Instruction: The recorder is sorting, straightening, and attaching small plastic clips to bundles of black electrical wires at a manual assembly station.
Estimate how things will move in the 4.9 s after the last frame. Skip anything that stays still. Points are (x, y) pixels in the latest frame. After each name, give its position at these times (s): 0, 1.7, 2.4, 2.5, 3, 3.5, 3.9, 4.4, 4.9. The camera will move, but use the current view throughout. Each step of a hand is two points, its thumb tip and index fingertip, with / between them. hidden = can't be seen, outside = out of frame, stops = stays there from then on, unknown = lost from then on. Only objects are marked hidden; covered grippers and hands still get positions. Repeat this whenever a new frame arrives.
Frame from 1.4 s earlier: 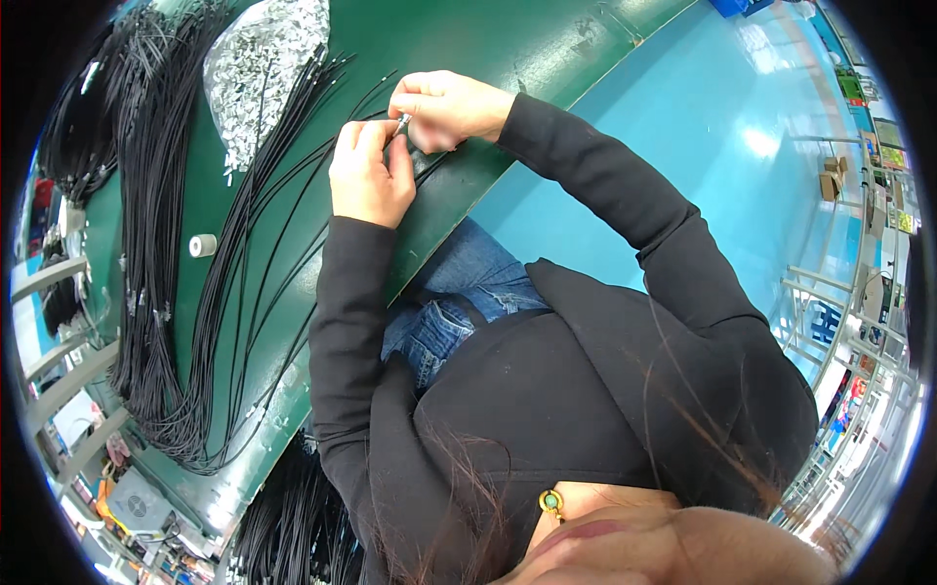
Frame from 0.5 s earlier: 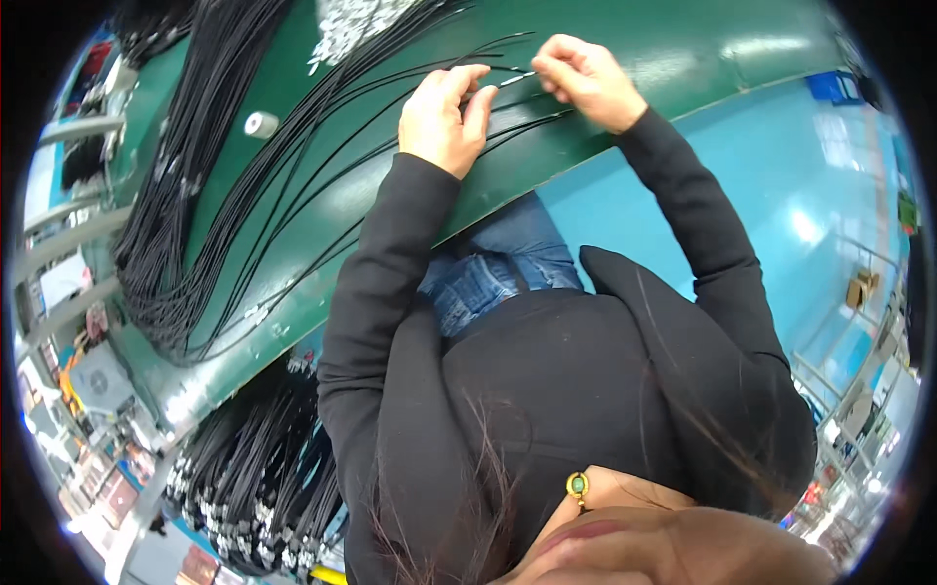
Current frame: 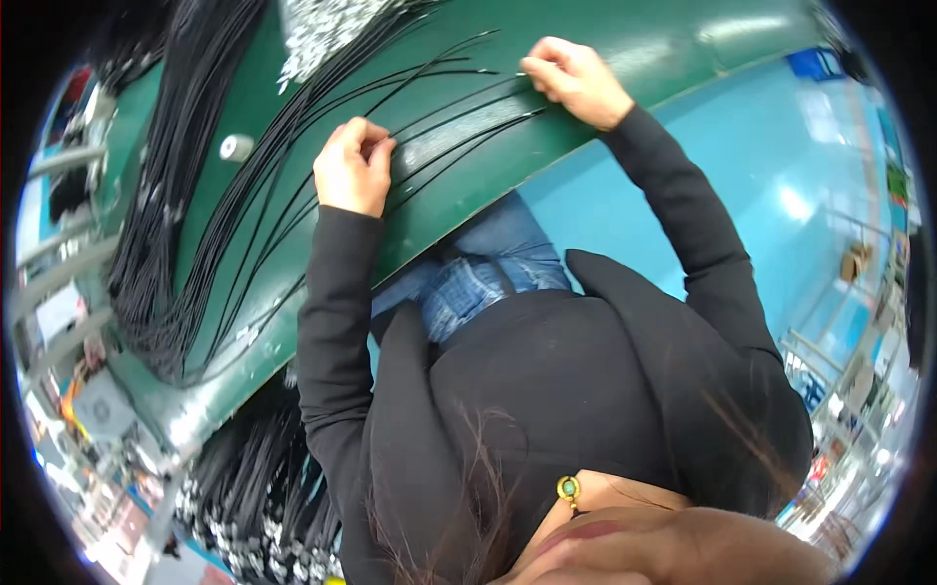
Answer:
black cable: hidden (337, 148) (345, 147) (346, 149) (349, 160) (352, 152) (352, 148) (351, 169) (325, 164)
left hand: (391, 142)/(382, 138) (479, 50)/(473, 43) (483, 62)/(482, 58) (489, 64)/(488, 58) (495, 57)/(491, 53) (497, 60)/(493, 56) (495, 67)/(494, 61) (512, 66)/(505, 55) (424, 111)/(420, 109)
right hand: (529, 62)/(534, 72) (527, 29)/(521, 35) (515, 43)/(501, 40) (504, 50)/(494, 44) (526, 40)/(514, 38) (514, 59)/(518, 49) (523, 63)/(532, 54) (491, 56)/(498, 73) (505, 82)/(517, 81)

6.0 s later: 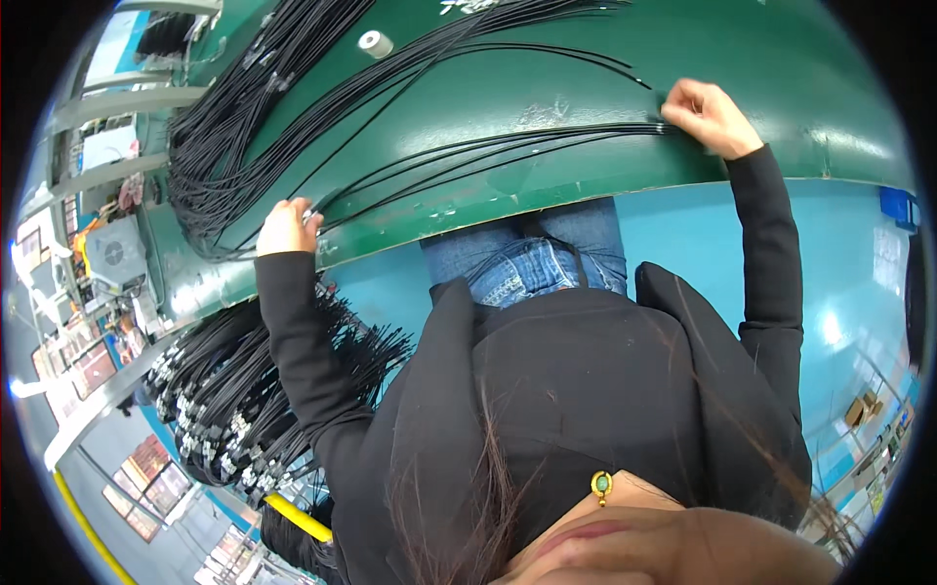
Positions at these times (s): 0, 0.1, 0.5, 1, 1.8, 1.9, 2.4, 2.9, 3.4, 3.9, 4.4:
black cable: (425, 67) (425, 67) (425, 67) (469, 48) (472, 49) (473, 50) (479, 50) (482, 51) (483, 51) (492, 52) (456, 116)
few small silver clips: hidden (705, 106) (680, 98) (656, 74) (651, 77) (650, 77) (647, 79) hidden hidden hidden hidden
left hand: (314, 209)/(309, 201) (342, 165)/(335, 153) outside (611, 52)/(597, 53) (609, 55)/(596, 56) (609, 58)/(596, 58) (616, 57)/(613, 54) (608, 66)/(609, 59) (604, 76)/(606, 73) (618, 68)/(614, 61) (429, 118)/(424, 117)
right hand: (667, 105)/(673, 103) (679, 89)/(679, 84) (667, 54)/(656, 59) (652, 30)/(643, 46) (648, 52)/(636, 47) (648, 52)/(634, 50) (636, 49)/(620, 47) (639, 72)/(643, 39) (621, 79)/(616, 46) (624, 62)/(625, 69) (669, 87)/(672, 92)

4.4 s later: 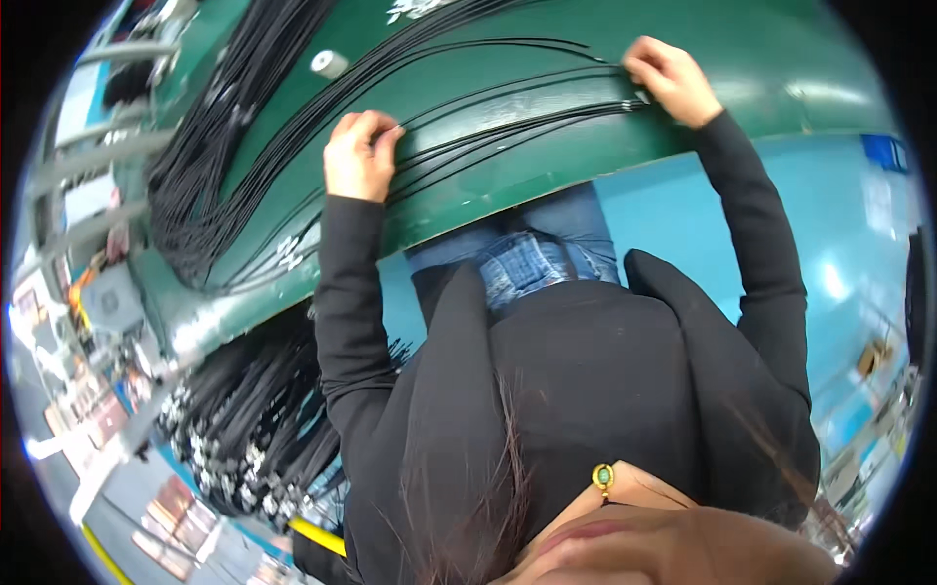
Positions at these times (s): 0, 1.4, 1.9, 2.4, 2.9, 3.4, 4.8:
black cable: (413, 123) (572, 77) stops
black cable: (410, 61) (405, 84) (430, 75) (427, 82) (430, 79) (428, 93) (434, 91)
left hand: (388, 129)/(383, 128) (467, 59)/(462, 51) (560, 40)/(555, 39) (562, 42)/(553, 41) (562, 48)/(552, 48) (577, 51)/(573, 42) (563, 43)/(561, 36)
right hand: (626, 59)/(631, 63) (640, 86)/(641, 76) (621, 33)/(616, 30) (621, 32)/(611, 26) (614, 35)/(595, 27) (585, 36)/(580, 38) (603, 5)/(603, 0)

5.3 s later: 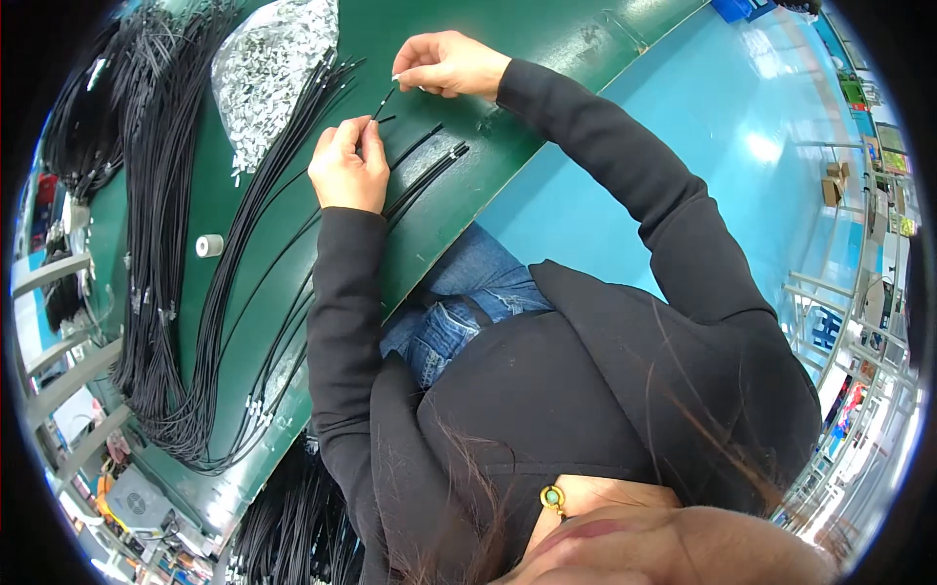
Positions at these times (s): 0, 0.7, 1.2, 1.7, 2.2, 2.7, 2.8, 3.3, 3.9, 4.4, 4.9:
black cable: (404, 155) (404, 155) (404, 155) (404, 155) (404, 155) (291, 315) (294, 315) hidden hidden hidden hidden
black cable: (296, 237) (298, 241) (298, 243) (297, 240) (265, 282) (289, 309) (294, 313) hidden hidden hidden hidden
black cable: (293, 180) (293, 180) (293, 180) (293, 180) (293, 180) (293, 180) (293, 180) (293, 180) (293, 245) (296, 241) (300, 250)
small silver clip: (397, 78) (408, 97) (405, 93) (386, 122) hidden hidden hidden hidden hidden hidden hidden
small silver clip: (423, 84) (423, 84) (423, 84) (423, 84) (423, 84) (423, 84) (423, 84) (414, 86) (402, 88) (402, 91) hidden
left hand: (373, 124)/(368, 120) (384, 135)/(383, 126) (379, 132)/(377, 126) (388, 129)/(385, 118) (305, 216)/(304, 216) (248, 390)/(245, 387) (247, 388)/(244, 384) (330, 159)/(325, 148) (353, 157)/(351, 145) (361, 157)/(359, 146) (373, 146)/(371, 133)
right hand: (400, 80)/(401, 76) (404, 91)/(404, 94) (413, 85)/(408, 92) (395, 109)/(394, 113) (437, 108)/(437, 103) (445, 130)/(449, 125) (454, 134)/(457, 128) (429, 75)/(429, 64) (404, 88)/(405, 92) (402, 81)/(403, 85) (382, 105)/(389, 105)

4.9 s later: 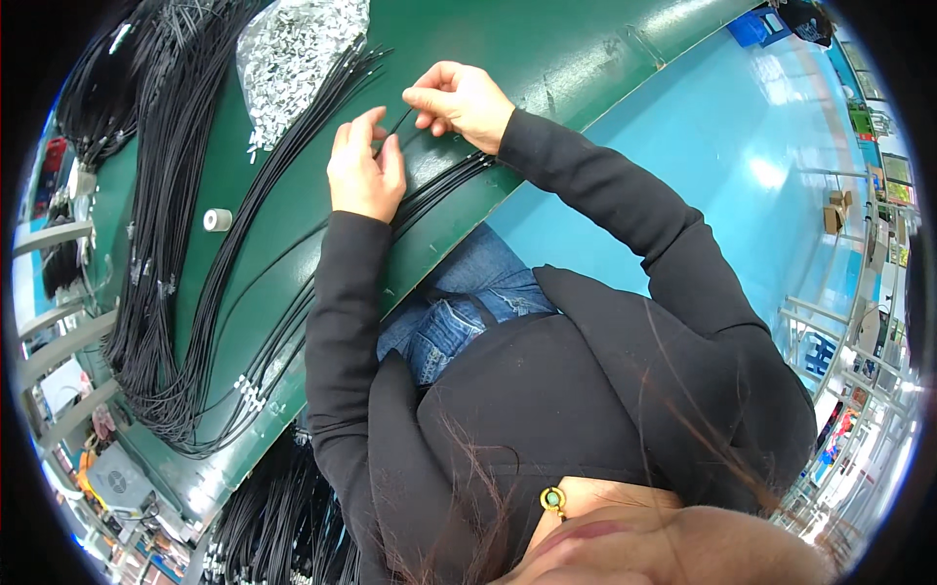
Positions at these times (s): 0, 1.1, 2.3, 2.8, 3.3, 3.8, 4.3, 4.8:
black cable: (305, 237) (310, 235) (314, 237) (314, 226) (292, 268) (301, 287) (290, 297) hidden
thin bundle of black cables: (250, 203) (250, 203) (250, 203) (250, 203) (250, 203) (250, 203) (250, 203) (236, 248)
left hand: (395, 130)/(393, 118) (405, 127)/(390, 109) (406, 122)/(403, 118) (402, 131)/(399, 124) (239, 330)/(236, 324) (245, 375)/(241, 363) (250, 281)/(237, 270) (259, 263)/(256, 257)
right hand: (407, 92)/(413, 93) (402, 103)/(408, 113) (417, 105)/(402, 97) (427, 102)/(424, 100) (479, 101)/(481, 99) (493, 108)/(491, 106) (291, 58)/(295, 45) (317, 23)/(313, 25)

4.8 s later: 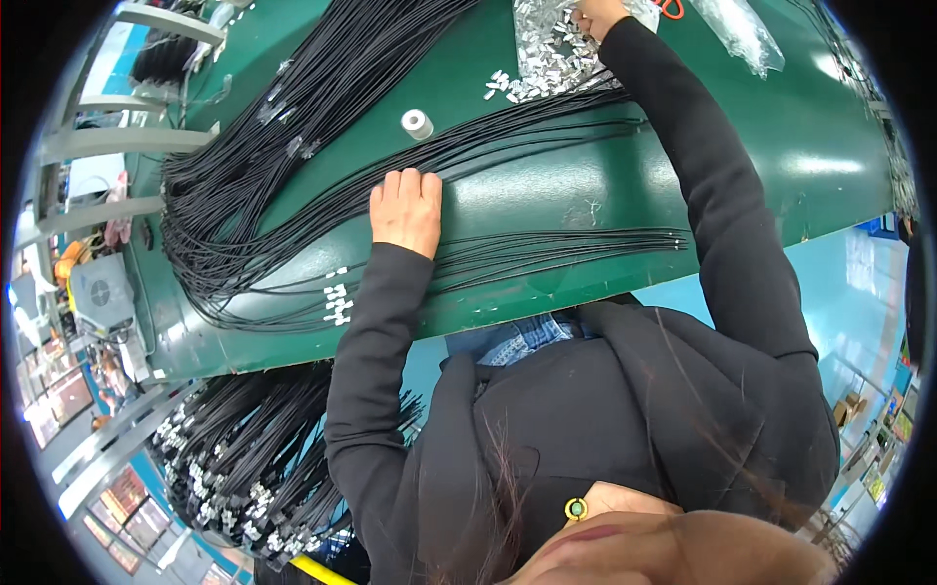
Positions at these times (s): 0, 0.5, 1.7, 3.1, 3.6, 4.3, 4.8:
thin bundle of black cables: (410, 161) (406, 160) (422, 137) (444, 119) (457, 149) (441, 147) (453, 145)
handful of small silver clips: (580, 20) (601, 26) (704, 154) (696, 161) stops
left hand: (426, 191)/(428, 183) (415, 163)/(401, 162) (507, 178)/(509, 153) (470, 111)/(469, 82) (502, 150)/(500, 120) (477, 172)/(469, 163) (543, 154)/(550, 138)
right hand: (583, 11)/(577, 10) (586, 3)/(583, 6) (701, 124)/(690, 134) (696, 132)/(683, 141) stops

